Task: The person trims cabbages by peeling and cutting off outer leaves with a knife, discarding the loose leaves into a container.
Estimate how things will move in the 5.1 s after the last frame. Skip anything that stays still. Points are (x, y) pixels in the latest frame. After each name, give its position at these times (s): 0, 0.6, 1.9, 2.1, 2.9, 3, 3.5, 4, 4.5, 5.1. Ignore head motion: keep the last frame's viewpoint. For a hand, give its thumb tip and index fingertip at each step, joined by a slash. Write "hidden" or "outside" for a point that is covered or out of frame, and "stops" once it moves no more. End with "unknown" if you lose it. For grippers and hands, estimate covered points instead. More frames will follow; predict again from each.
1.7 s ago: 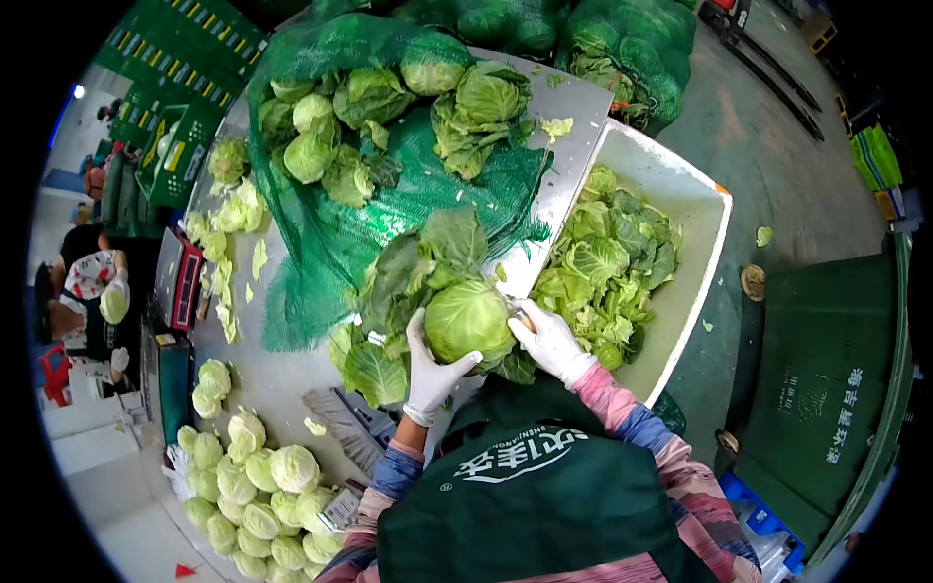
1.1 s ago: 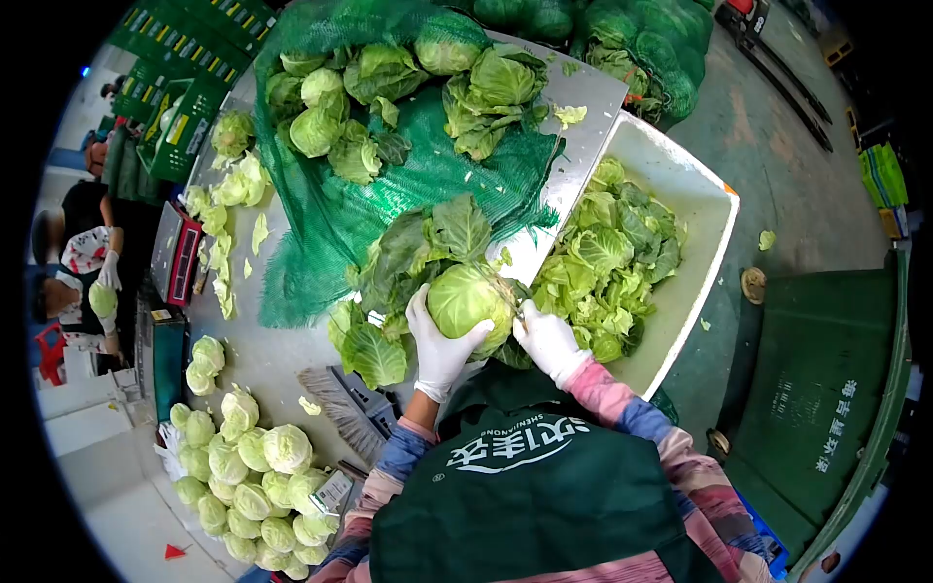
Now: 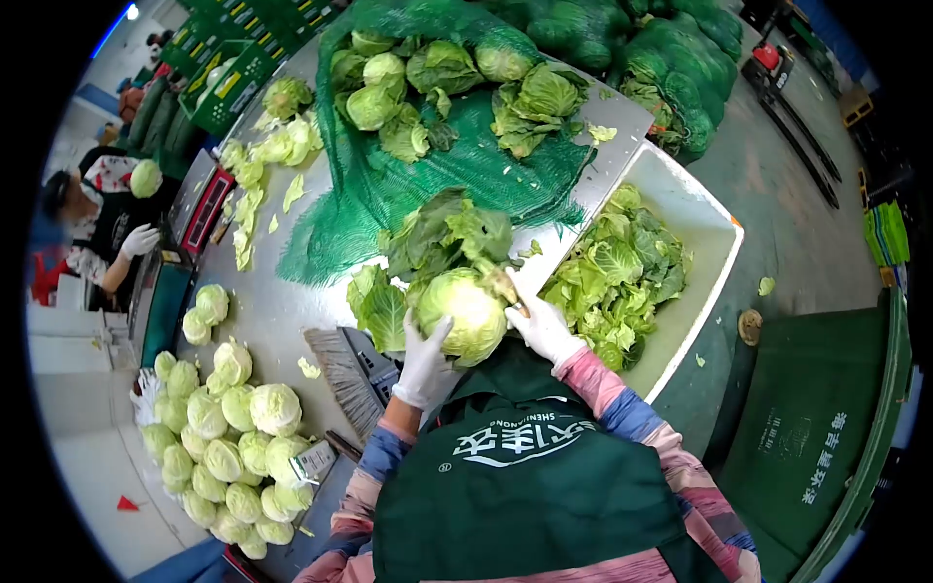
large green cabbage: (461, 315) (501, 292) (505, 295) (486, 297) (514, 287) (507, 294) (488, 310) (467, 303) (483, 287) (516, 258)
narrow-bladed knife: (510, 291) (549, 267) (544, 250) (594, 266) (569, 240) (566, 236) (495, 256) (515, 259) (534, 262) (526, 255)
left hand: (454, 320)/(418, 305) (500, 303)/(460, 272) (504, 334)/(463, 260) (491, 331)/(452, 264) (512, 308)/(484, 257) (502, 320)/(478, 265) (490, 335)/(457, 275) (456, 322)/(431, 279) (450, 285)/(445, 282) (527, 292)/(490, 223)
right hand: (512, 315)/(514, 270) (542, 273)/(549, 255) (556, 264)/(560, 260) (586, 264)/(592, 261) (550, 251)/(551, 239) (576, 246)/(574, 245) (492, 282)/(506, 258) (524, 298)/(538, 273) (521, 272)/(523, 261) (535, 275)/(551, 245)

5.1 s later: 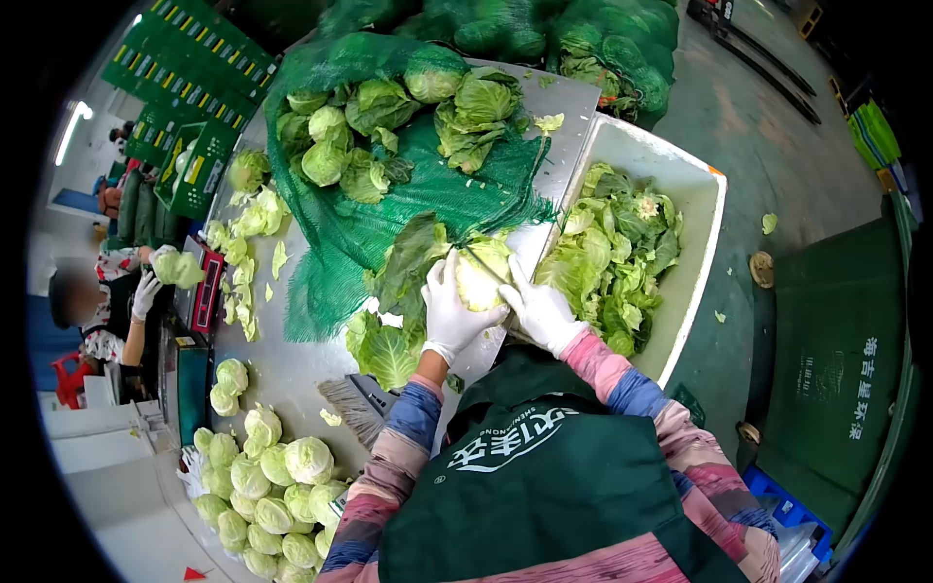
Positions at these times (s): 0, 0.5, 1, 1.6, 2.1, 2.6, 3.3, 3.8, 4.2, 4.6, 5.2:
large green cabbage: (480, 278) (492, 281) (466, 298) (474, 303) (455, 308) (444, 301) (447, 292) (431, 294) (462, 296) (492, 262) (512, 257)
narrow-bladed knife: (491, 273) (553, 229) (539, 237) (493, 234) (502, 254) (451, 296) (477, 265) (543, 240) (491, 267) (499, 256) (515, 239)
left hand: (500, 309)/(447, 252) (504, 317)/(454, 263) (470, 343)/(425, 283) (479, 350)/(434, 285) (467, 350)/(419, 292) (444, 338)/(417, 287) (463, 317)/(406, 279) (383, 309)/(427, 288) (447, 309)/(456, 297) (509, 294)/(462, 242) (531, 294)/(489, 236)
right hand: (503, 290)/(514, 255) (536, 245)/(540, 244) (523, 260)/(545, 230) (496, 254)/(509, 249) (499, 272)/(511, 263) (469, 301)/(457, 261) (476, 277)/(484, 262) (538, 260)/(554, 237) (491, 282)/(492, 278) (514, 276)/(531, 248) (532, 251)/(548, 235)

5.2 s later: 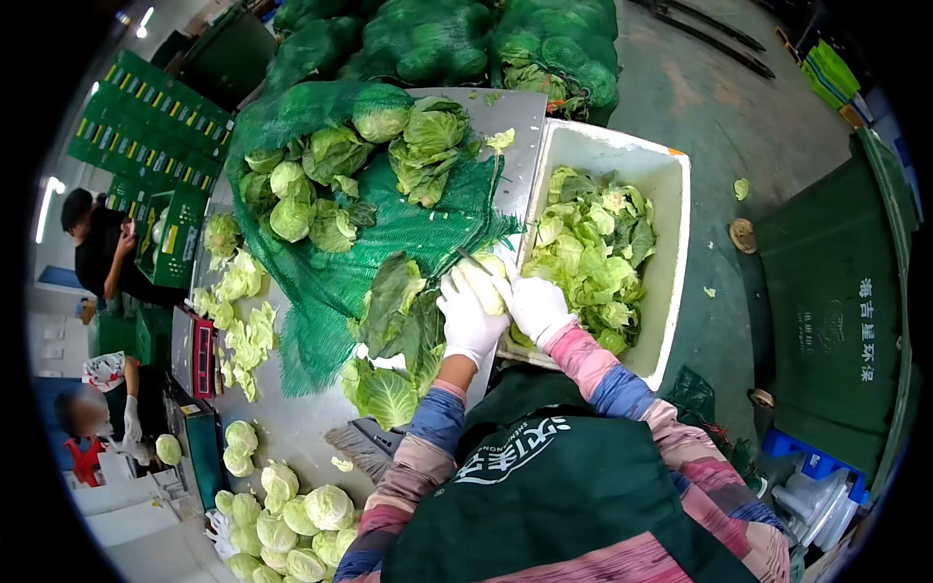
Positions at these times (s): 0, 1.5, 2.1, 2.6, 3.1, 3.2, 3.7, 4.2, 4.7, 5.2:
large green cabbage: (483, 284) (451, 323) (432, 330) (414, 331) (427, 327) (436, 325) (422, 332) (281, 442) (257, 444) (257, 444)
narrow-bladed knife: (483, 267) (498, 297) (467, 291) (476, 295) (472, 273) (458, 273) (484, 292) (492, 307) (491, 270) (493, 263)
green mesh sack of cabbages: (362, 216) (362, 216) (362, 216) (362, 216) (362, 216) (362, 216) (362, 216) (362, 216) (337, 183) (340, 198)
left hand: (509, 317)/(457, 268) (463, 335)/(422, 317) (375, 354)/(426, 325) (368, 361)/(413, 327) (427, 375)/(368, 329) (450, 371)/(372, 323) (434, 369)/(356, 334) (293, 387)/(261, 383) (285, 247)/(261, 264) (299, 309)/(316, 317)
right hand: (500, 276)/(514, 256) (480, 303)/(492, 296) (455, 316)/(466, 265) (464, 320)/(471, 299) (468, 300)/(467, 294) (461, 297)/(455, 304) (481, 307)/(481, 317) (504, 322)/(505, 322) (492, 281)/(498, 283) (494, 271)/(500, 283)

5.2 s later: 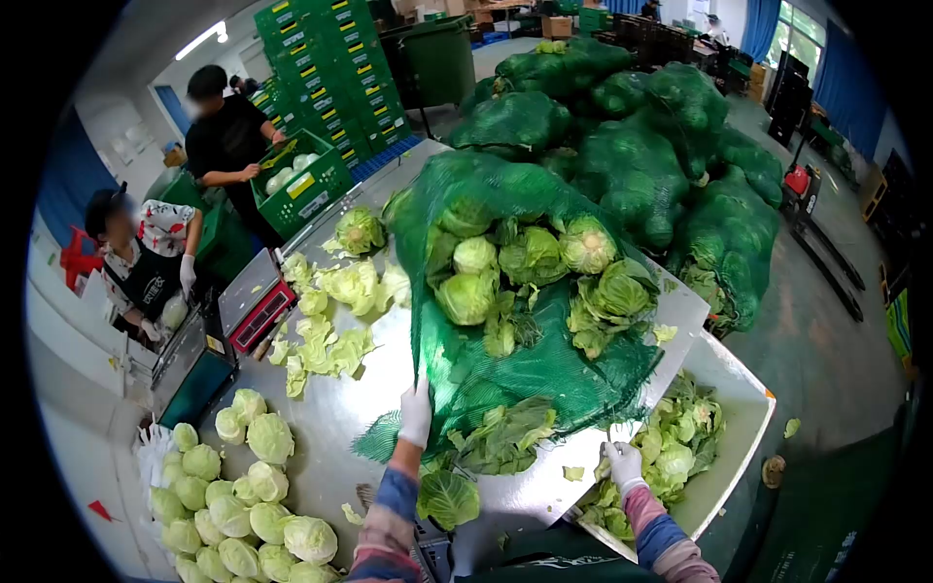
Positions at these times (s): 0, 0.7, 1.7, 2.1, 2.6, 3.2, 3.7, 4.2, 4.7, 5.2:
narrow-bladed knife: (609, 436) (615, 429) (653, 431) (643, 452) (651, 450) (611, 473) (616, 463) (665, 448) hidden hidden
green mesh sack of cabbages: (513, 299) (508, 378) (517, 369) stops
small green cabbage: (465, 296) (465, 296) (564, 429) (606, 458) (585, 461) (583, 461) (576, 478) (573, 457) stops
left hand: (423, 378)/(431, 392) (411, 521)/(396, 513) (590, 456)/(563, 422) (623, 486)/(611, 443) (605, 489)/(590, 447) (603, 488)/(586, 449) (602, 504)/(579, 468) (589, 468)/(562, 447) (589, 489)/(565, 463) (596, 477)/(561, 463)
right hand: (607, 444)/(605, 454) (600, 448)/(610, 445) (642, 457)/(646, 433) (634, 456)/(636, 450) (646, 473)/(661, 456) (609, 487)/(612, 488) (613, 477)/(605, 478) (648, 461)/(657, 445) (634, 454)/(643, 435) (608, 466)/(614, 445)

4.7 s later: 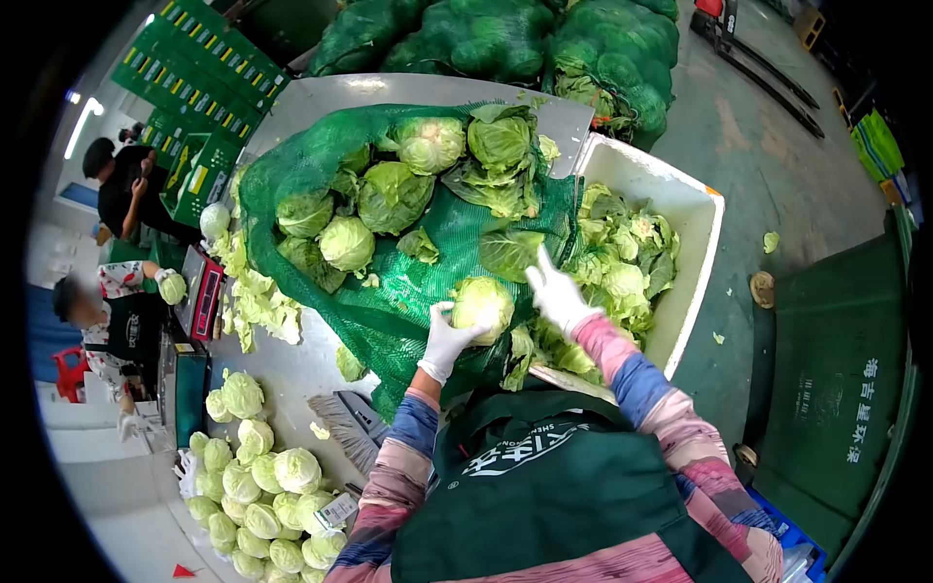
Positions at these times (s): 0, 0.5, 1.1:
left hand: (487, 325)/(457, 305) (491, 309)/(457, 306) (454, 311)/(459, 280)
right hand: (529, 274)/(540, 253) (497, 293)/(504, 270) (514, 272)/(516, 235)

